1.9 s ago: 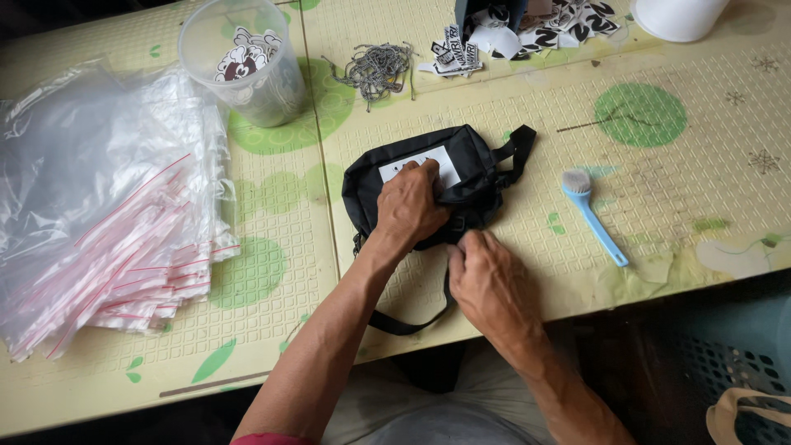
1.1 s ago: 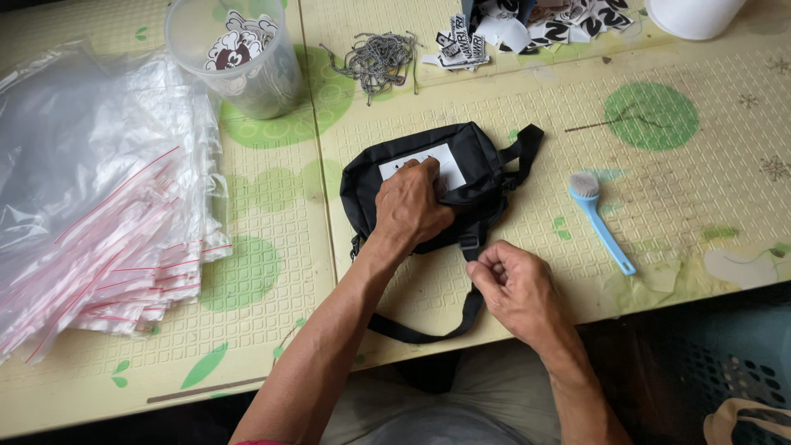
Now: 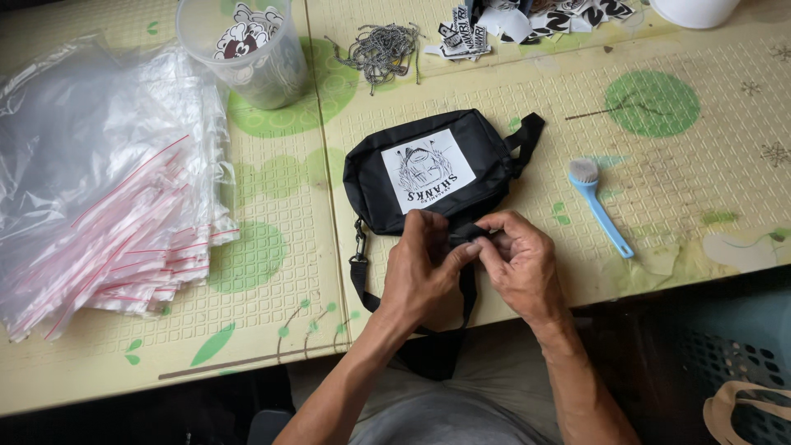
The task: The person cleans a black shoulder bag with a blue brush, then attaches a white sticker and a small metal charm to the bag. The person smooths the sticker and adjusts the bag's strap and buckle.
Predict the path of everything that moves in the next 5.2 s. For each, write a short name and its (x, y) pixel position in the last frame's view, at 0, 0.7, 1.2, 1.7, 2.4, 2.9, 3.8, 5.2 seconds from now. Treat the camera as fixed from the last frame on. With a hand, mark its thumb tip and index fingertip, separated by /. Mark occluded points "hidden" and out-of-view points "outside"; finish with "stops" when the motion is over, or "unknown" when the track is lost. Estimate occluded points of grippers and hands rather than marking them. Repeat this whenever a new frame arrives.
left hand: (478, 248)/(443, 229) (450, 234)/(445, 234) (455, 233)/(447, 239) (457, 227)/(460, 215) (478, 226)/(467, 202) (450, 221)/(445, 199) (443, 193)/(446, 177) (445, 190)/(441, 176)
right hand: (482, 240)/(476, 230) (485, 219)/(473, 218) (479, 213)/(476, 211) (476, 184)/(467, 171) (470, 194)/(473, 172) (472, 196)/(474, 135) (492, 175)/(487, 129) (484, 169)/(466, 125)

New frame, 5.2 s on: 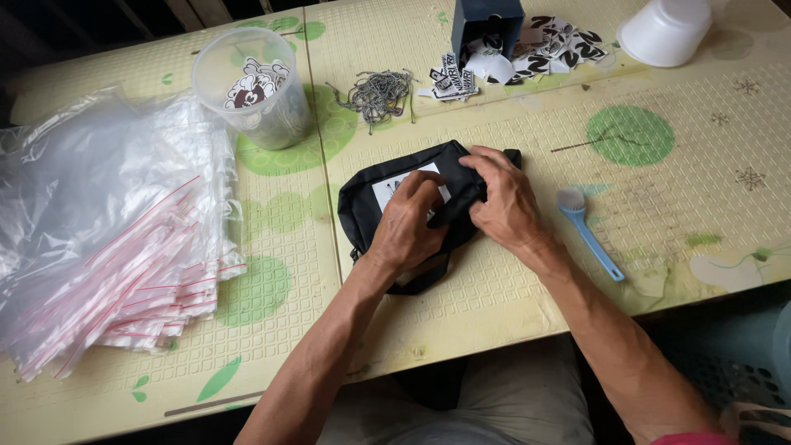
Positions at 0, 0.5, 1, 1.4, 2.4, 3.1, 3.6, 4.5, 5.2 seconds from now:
left hand: (442, 222)/(437, 209) (443, 223)/(446, 195) (444, 236)/(462, 208) (451, 230)/(446, 213) (471, 220)/(477, 204) (454, 211)/(469, 202) stops
right hand: (478, 201)/(459, 161) (483, 207)/(483, 166) (488, 217)/(505, 180) (482, 193)/(472, 156) (509, 207)/(496, 157) (479, 228)/(489, 222) (431, 249)/(443, 252) (405, 275)/(402, 269) (418, 268)/(415, 263)

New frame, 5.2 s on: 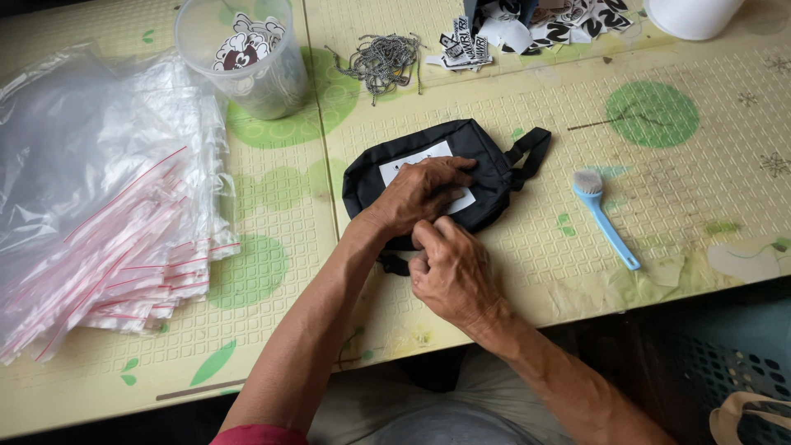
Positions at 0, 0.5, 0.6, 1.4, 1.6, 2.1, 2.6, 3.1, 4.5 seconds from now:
black shoulder bag with white label: (426, 183) (425, 188) (423, 183) (419, 180) (417, 180) (416, 180) (418, 181) (419, 178) (411, 190)
left hand: (462, 193)/(474, 185) (468, 220)/(464, 215) (455, 243)/(459, 217) (449, 228)/(444, 218) (451, 231)/(443, 222) (446, 232)/(441, 224) (445, 224)/(441, 217) (447, 235)/(447, 229) (457, 233)/(446, 157)
right hand: (425, 254)/(422, 249) (484, 230)/(485, 225) (479, 228)/(481, 224) (475, 224)/(483, 230) (486, 218)/(505, 206) (506, 201)/(503, 197) (453, 227)/(468, 223) (482, 215)/(486, 225) (459, 195)/(462, 143)

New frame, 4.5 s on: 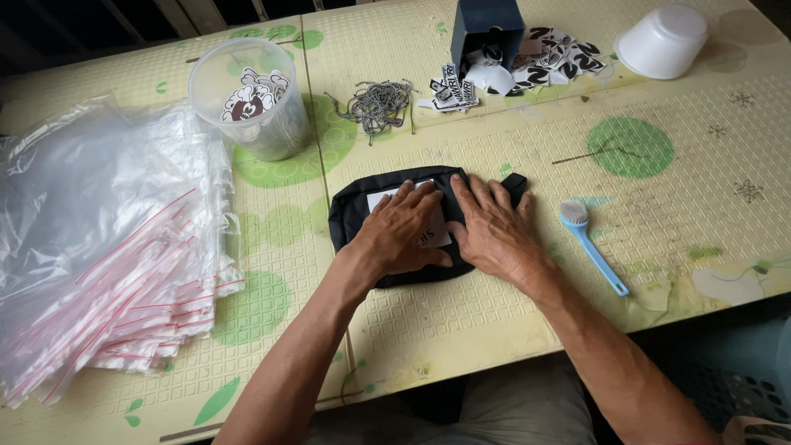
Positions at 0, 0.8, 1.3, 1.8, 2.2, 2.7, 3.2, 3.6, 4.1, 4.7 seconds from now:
small thin metal chain: hidden hidden hidden (416, 153) (404, 168) (400, 172) (399, 166) (403, 170) (401, 166) (445, 174)
left hand: (453, 266)/(440, 194) (448, 248)/(430, 190) (432, 200)/(422, 188) (408, 169)/(402, 154) (395, 154)/(388, 152) (390, 153)/(378, 149) (395, 156)/(380, 151) (402, 155)/(385, 151) (400, 156)/(384, 151) (436, 200)/(434, 179)
right hand: (453, 229)/(454, 180) (432, 119)/(433, 118) (429, 103)/(429, 110) (429, 148)/(433, 157) (413, 169)/(418, 176) (405, 182)/(411, 187) (400, 162)/(404, 162) (402, 170)/(410, 168) (395, 174)/(407, 156) (451, 171)/(448, 174)

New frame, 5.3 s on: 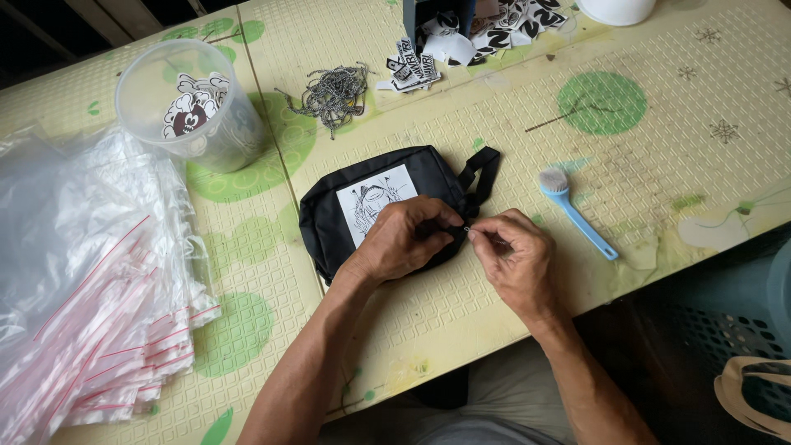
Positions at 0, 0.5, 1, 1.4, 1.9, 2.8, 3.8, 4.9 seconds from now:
small thin metal chain: (467, 229) (461, 231) (463, 230) (464, 227) (466, 225) (463, 230) (461, 229) (450, 229)
left hand: (450, 241)/(459, 225) (449, 236)/(454, 224) (454, 233)/(460, 223) (454, 233)/(460, 224) (454, 233)/(458, 224) (455, 239)/(457, 229) (446, 221)/(452, 208) (424, 199)/(418, 189)
right hand: (475, 231)/(473, 232) (469, 231)/(468, 235) (469, 230)/(469, 234) (471, 228)/(472, 231) (470, 227)/(472, 217) (467, 229)/(466, 229) (464, 232)/(469, 226) (455, 227)/(453, 230)

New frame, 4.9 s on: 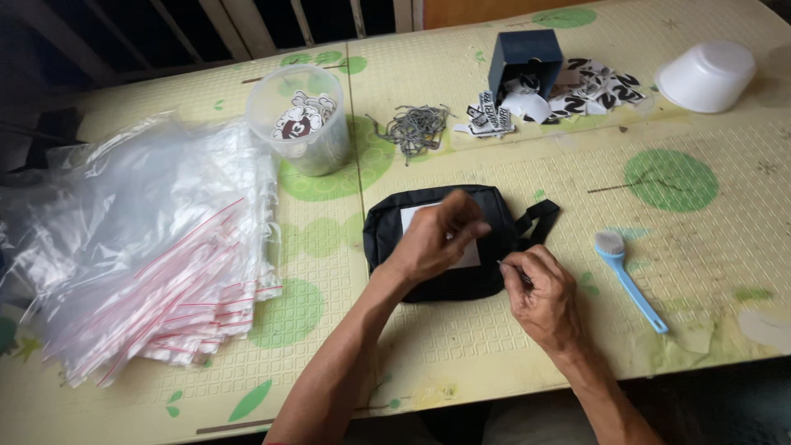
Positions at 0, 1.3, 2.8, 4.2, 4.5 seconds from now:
small thin metal chain: (501, 263) (498, 260) (505, 252) (510, 252) (513, 253)
small white printed sticker tag: hidden hidden (474, 241) (511, 265) (505, 264)
left hand: (483, 231)/(479, 221) (299, 133)/(288, 105) (484, 250)/(476, 235) (506, 257)/(511, 264) (502, 258)/(500, 240)

